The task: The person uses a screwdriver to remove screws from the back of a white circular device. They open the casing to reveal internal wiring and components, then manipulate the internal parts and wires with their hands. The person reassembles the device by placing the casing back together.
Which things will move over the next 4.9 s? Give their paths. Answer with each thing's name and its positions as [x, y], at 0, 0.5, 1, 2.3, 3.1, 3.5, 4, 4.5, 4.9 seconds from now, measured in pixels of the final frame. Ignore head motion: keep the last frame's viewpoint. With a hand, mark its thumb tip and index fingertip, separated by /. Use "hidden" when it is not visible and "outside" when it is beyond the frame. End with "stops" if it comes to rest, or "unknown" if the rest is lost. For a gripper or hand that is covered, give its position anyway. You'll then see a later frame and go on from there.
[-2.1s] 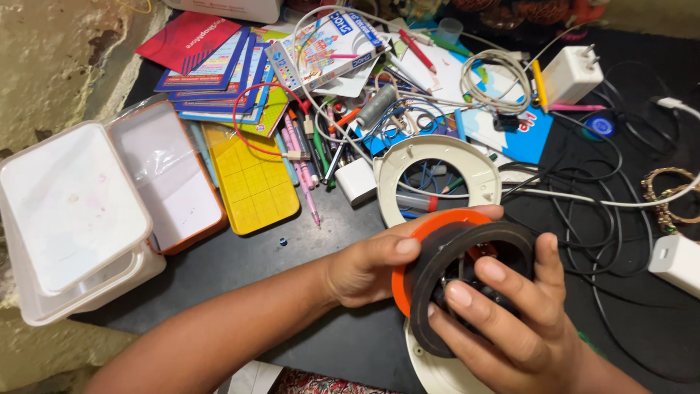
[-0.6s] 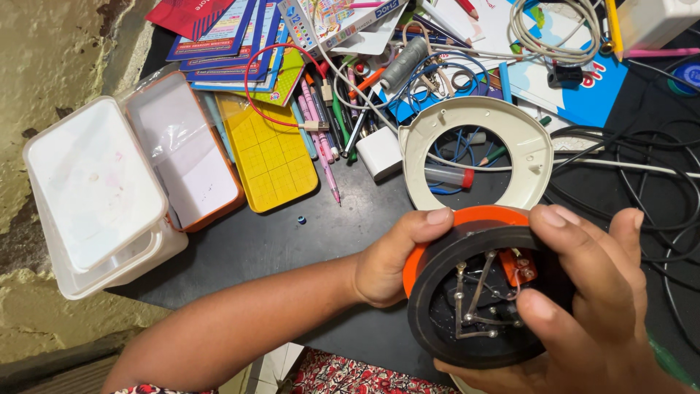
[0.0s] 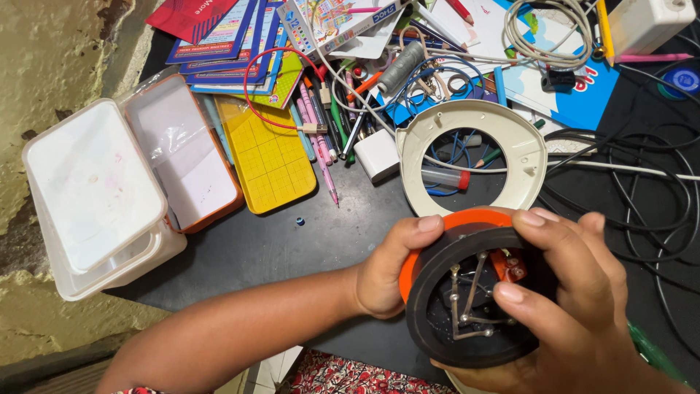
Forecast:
black and orange cord reel drum: [479, 291] [470, 291] [479, 313] [480, 292] [490, 308] [504, 309] [534, 293] [563, 283] [551, 291]
left hand: [434, 217]/[505, 235] [429, 212]/[512, 235] [441, 231]/[534, 269] [422, 193]/[499, 221] [474, 242]/[507, 241] [476, 240]/[511, 246] [464, 226]/[495, 233] [480, 225]/[511, 228] [479, 224]/[513, 229]
right hand: [434, 336]/[504, 288] [499, 393]/[608, 297] [605, 318]/[632, 295] [583, 259]/[572, 215] [590, 333]/[579, 288] [612, 317]/[607, 306] [686, 291]/[682, 286] [691, 278]/outside [672, 290]/[679, 291]

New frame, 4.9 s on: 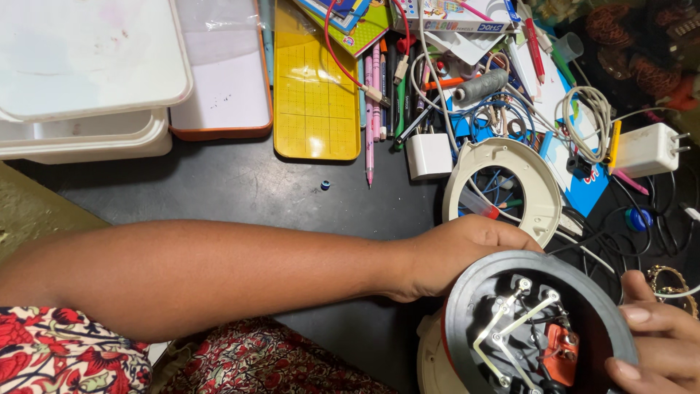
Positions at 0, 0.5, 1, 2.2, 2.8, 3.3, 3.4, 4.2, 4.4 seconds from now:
black and orange cord reel drum: [538, 331] [530, 347] [530, 346] [540, 351] [525, 342] [520, 339] [519, 340] [514, 323] [514, 315]
left hand: [530, 258]/[549, 273] [537, 263]/[550, 285] [538, 264]/[551, 286] [531, 266]/[551, 281] [527, 264]/[542, 275] [522, 260]/[538, 270] [519, 261]/[536, 272] [506, 242]/[522, 252] [504, 236]/[520, 246]
right hand: [604, 354]/[622, 358] [579, 355]/[596, 374] [581, 346]/[604, 365] [606, 379]/[603, 374] [602, 339]/[599, 347] [579, 362]/[545, 318] [558, 347]/[543, 315] [651, 393]/[554, 306] outside/[559, 309]

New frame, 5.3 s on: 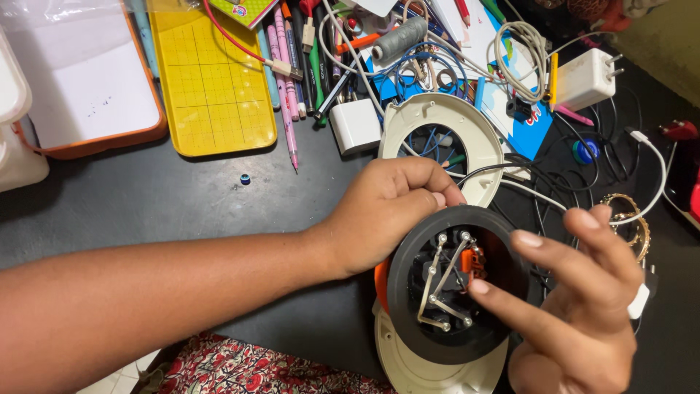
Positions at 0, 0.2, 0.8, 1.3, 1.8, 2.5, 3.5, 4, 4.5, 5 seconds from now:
black and orange cord reel drum: [456, 283] [452, 282] [447, 285] [454, 297] [452, 304] [449, 307] [450, 308] [448, 307] [458, 315] [466, 324]
left hand: [438, 199]/[455, 207] [435, 199]/[453, 208] [436, 202]/[454, 209] [444, 212]/[463, 217] [449, 217]/[467, 225] [446, 220]/[462, 231] [449, 223]/[463, 234] [447, 224]/[461, 237] [461, 225]/[481, 237] [470, 236]/[483, 254]
right hand: [513, 330]/[481, 282] [494, 374]/[465, 291] [455, 354]/[460, 297] [474, 390]/[463, 306] [465, 332]/[456, 292] [472, 331]/[446, 291] [460, 331]/[451, 289] [470, 333]/[453, 286] [506, 319]/[515, 296] [500, 298]/[504, 320]

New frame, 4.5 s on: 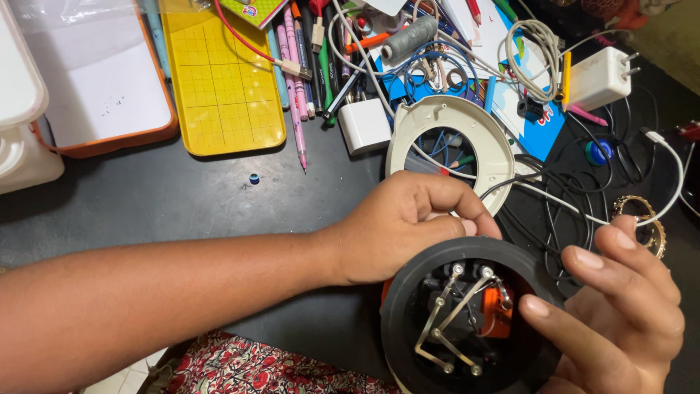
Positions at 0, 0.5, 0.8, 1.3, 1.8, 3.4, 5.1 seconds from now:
black and orange cord reel drum: [468, 317] [477, 327] [486, 325] [481, 328] [476, 325] [461, 338] hidden
left hand: [473, 227]/[492, 239] [482, 238]/[494, 256] [481, 236]/[494, 254] [480, 246]/[493, 261] [482, 238]/[495, 256] [478, 279]/[488, 288] unknown
right hand: [518, 323]/[527, 300] [512, 301]/[516, 324] [525, 302]/[541, 325] [526, 349]/[543, 348] [540, 321]/[567, 312] [486, 337]/[498, 337] unknown

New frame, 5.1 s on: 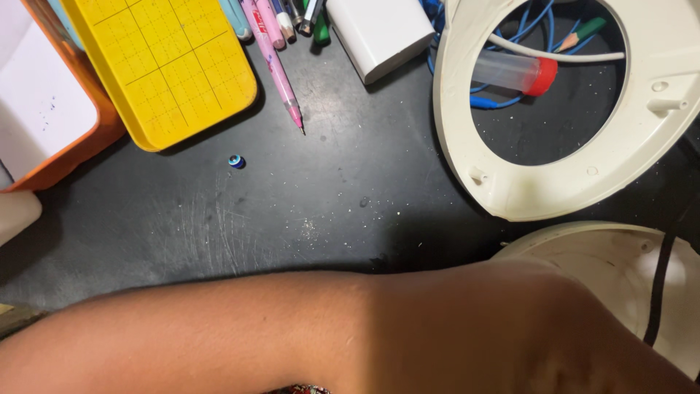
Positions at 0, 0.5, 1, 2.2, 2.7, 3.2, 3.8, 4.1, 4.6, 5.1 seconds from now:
black and orange cord reel drum: hidden hidden outside [576, 47] [568, 77] [561, 72] [555, 65] [568, 69] [584, 35] outside
white solid round casing cover: [602, 274] [602, 274] [602, 274] [586, 378] [670, 354] outside outside [676, 335] [559, 363] outside

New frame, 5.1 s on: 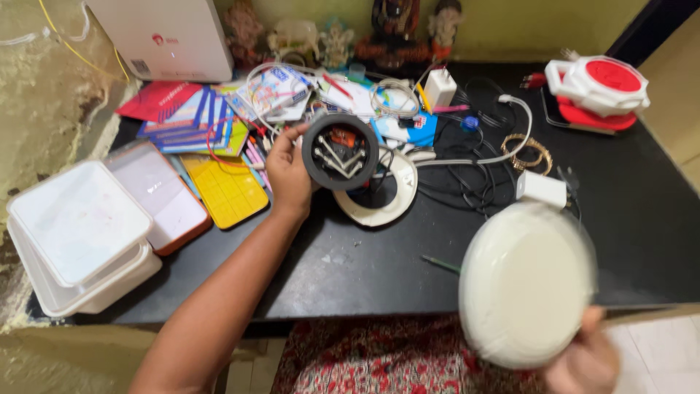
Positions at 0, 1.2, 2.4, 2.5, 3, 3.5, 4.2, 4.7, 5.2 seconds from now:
black and orange cord reel drum: [340, 152] [341, 158] [456, 108] [463, 117] [430, 197] [421, 209] [464, 160] [448, 152] [444, 153]
white solid round casing cover: [527, 285] [422, 277] [409, 238] stops
left hand: [304, 139]/[310, 127] [306, 145]/[311, 135] [344, 165]/[359, 153] [345, 165]/[359, 154] [344, 166]/[354, 158] [354, 183]/[364, 179] [376, 216]/[352, 214] [376, 231]/[363, 224] [340, 177]/[346, 166]
right hand: [595, 310]/[551, 274] [447, 334]/[441, 310] [448, 174]/[449, 97] [463, 182]/[453, 103] [453, 246]/[406, 184] [444, 254]/[401, 198] [461, 200]/[458, 160] [451, 183]/[439, 148] [445, 178]/[436, 137]

